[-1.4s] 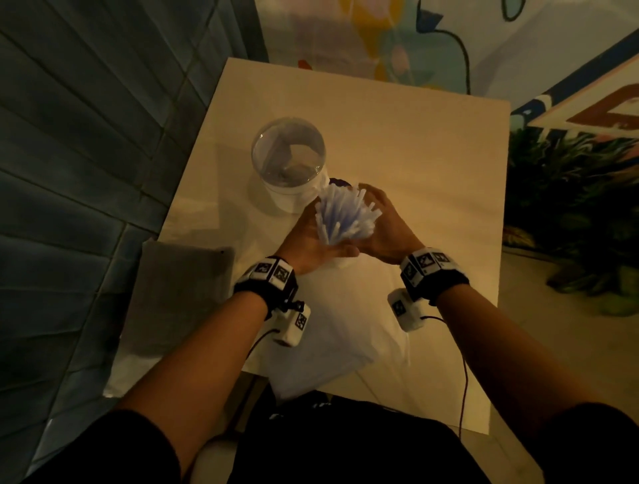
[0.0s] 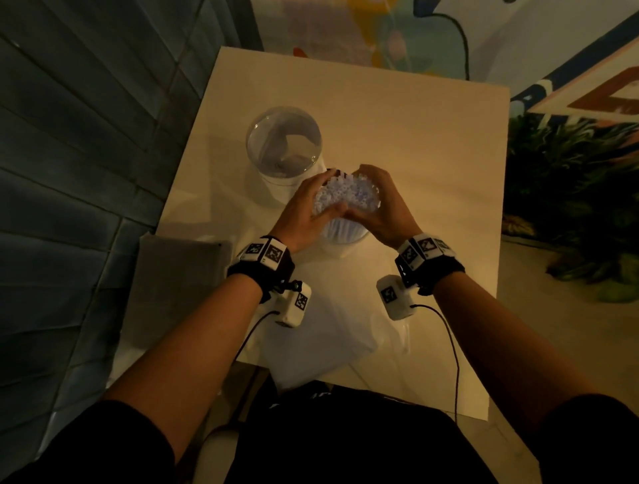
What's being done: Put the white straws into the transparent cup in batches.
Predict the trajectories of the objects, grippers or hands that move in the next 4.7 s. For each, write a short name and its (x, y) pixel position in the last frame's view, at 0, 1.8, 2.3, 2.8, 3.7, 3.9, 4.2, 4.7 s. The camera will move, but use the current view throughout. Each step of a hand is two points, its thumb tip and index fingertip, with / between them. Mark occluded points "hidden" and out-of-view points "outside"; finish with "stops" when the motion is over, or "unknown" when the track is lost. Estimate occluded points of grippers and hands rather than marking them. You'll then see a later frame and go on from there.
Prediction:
translucent plastic bag: (332, 317) (308, 326) (308, 328) (313, 316) (295, 356) stops
bunch of white straws: hidden hidden hidden hidden (272, 269) (223, 272) (237, 269) (317, 279)
left hand: (344, 204)/(329, 172) (272, 337)/(262, 340) (270, 341)/(265, 345) (258, 338)/(253, 340) (313, 266)/(312, 273) (241, 242)/(231, 283) (279, 251)/(258, 284) unknown

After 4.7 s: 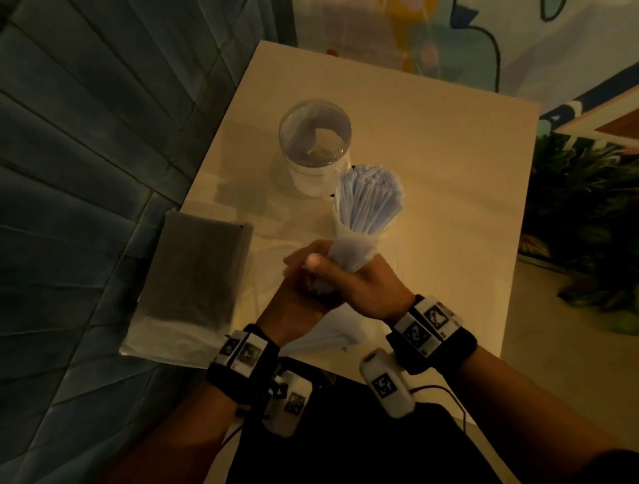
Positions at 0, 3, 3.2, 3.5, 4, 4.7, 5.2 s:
translucent plastic bag: (324, 321) (319, 308) (317, 306) (319, 301) (323, 302) (311, 306) (311, 306)
bunch of white straws: hidden hidden hidden (411, 299) (456, 291) (335, 284) (391, 163)

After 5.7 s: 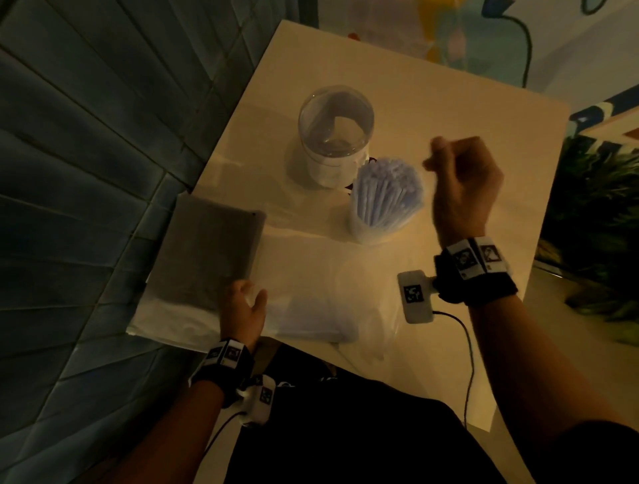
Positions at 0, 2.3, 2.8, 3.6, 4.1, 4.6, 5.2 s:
bunch of white straws: hidden hidden (470, 309) (379, 223) (403, 166) hidden hidden
left hand: (264, 291)/(253, 287) (263, 295)/(262, 290) (257, 296)/(246, 291) (317, 250)/(317, 248) (258, 300)/(239, 299) (266, 302)/(254, 295) (273, 305)/(264, 293)
right hand: (437, 138)/(436, 155) (378, 316)/(370, 311) (468, 332)/(489, 349) (353, 226)/(359, 245) (374, 148)/(380, 172) (475, 224)/(463, 250) (377, 296)/(375, 287)

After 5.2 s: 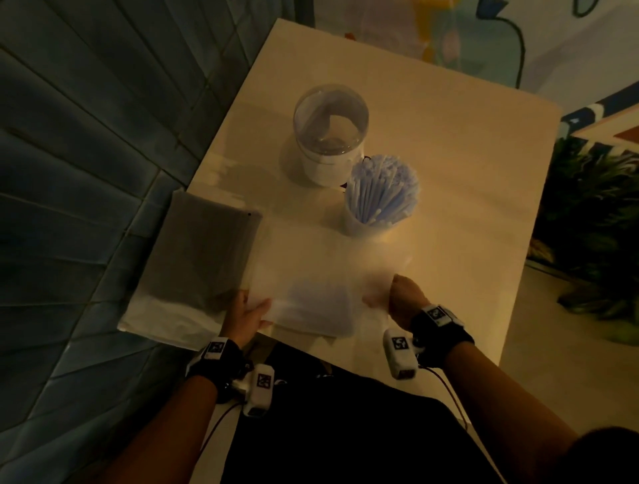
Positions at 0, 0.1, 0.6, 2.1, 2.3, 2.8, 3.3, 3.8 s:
translucent plastic bag: (324, 284) (325, 287) (319, 295) (319, 291) (354, 288) stops
bunch of white straws: hidden hidden hidden (452, 328) (466, 308) (279, 246) (254, 245) (278, 213)
left hand: (268, 302)/(259, 291) (275, 308)/(266, 294) (280, 306)/(281, 300) (254, 288)/(241, 280) (277, 265)/(254, 255) (309, 230)/(312, 246) (260, 207)/(252, 239) (313, 188)/(304, 225)
right hand: (371, 294)/(369, 285) (362, 297)/(361, 290) (355, 312)/(358, 301) (455, 363)/(466, 364) (444, 336)/(460, 345) (294, 289)/(288, 261) (365, 231)/(325, 249) (370, 245)/(354, 266)

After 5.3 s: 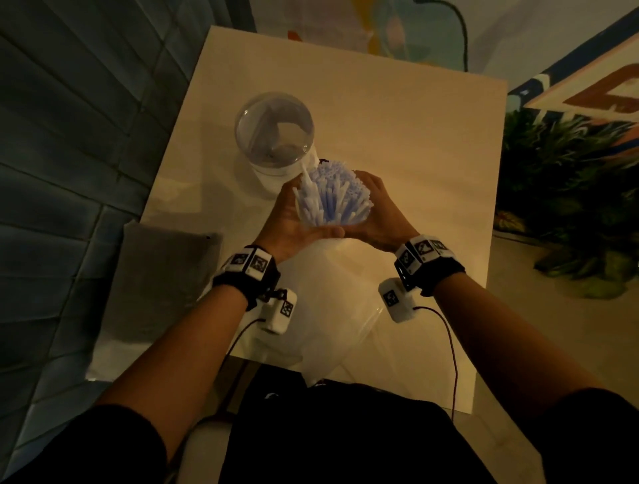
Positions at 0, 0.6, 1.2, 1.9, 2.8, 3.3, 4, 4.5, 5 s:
translucent plastic bag: (321, 304) (321, 304) (321, 304) (321, 304) (321, 304) (289, 298) (285, 298) (284, 292) (281, 299)
left hand: (348, 232)/(312, 181) (348, 215)/(325, 174) (343, 216)/(315, 158) (336, 208)/(317, 172) (244, 292)/(221, 277) (266, 315)/(242, 291) (264, 320)/(263, 324) (269, 309)/(276, 308) (259, 327)/(256, 327)
right hand: (327, 227)/(342, 176) (320, 211)/(330, 175) (320, 217)/(347, 148) (331, 212)/(341, 177) (360, 321)/(357, 332) (332, 290)/(333, 299) unknown

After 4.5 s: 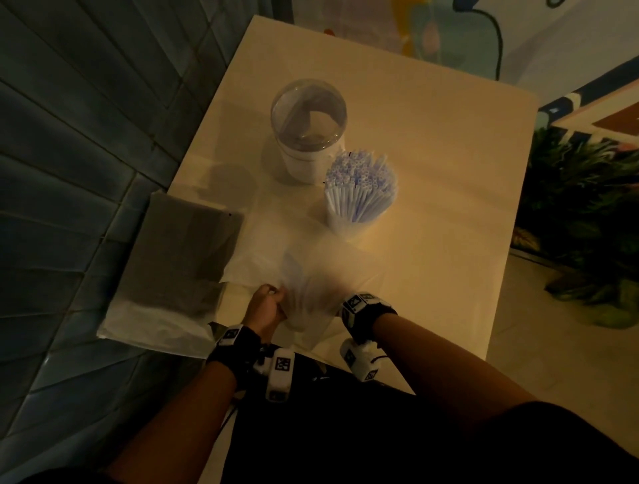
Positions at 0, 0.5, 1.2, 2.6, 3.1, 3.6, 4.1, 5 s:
translucent plastic bag: (300, 274) (297, 280) (321, 275) stops
bunch of white straws: hidden hidden (464, 299) (365, 159) hidden hidden hidden hidden
left hand: (283, 290)/(290, 290) (271, 308)/(268, 307) (276, 283)/(261, 307) (397, 148)/(375, 180) (345, 182)/(320, 162) (376, 213)/(346, 168) (372, 215)/(348, 171) (253, 252)/(228, 236)
right hand: (317, 316)/(316, 298) (347, 316)/(349, 303) (465, 337)/(484, 349) (401, 273)/(406, 280) (376, 239)/(397, 207) (348, 209)/(363, 167) (349, 211)/(365, 166) (389, 260)/(406, 258)

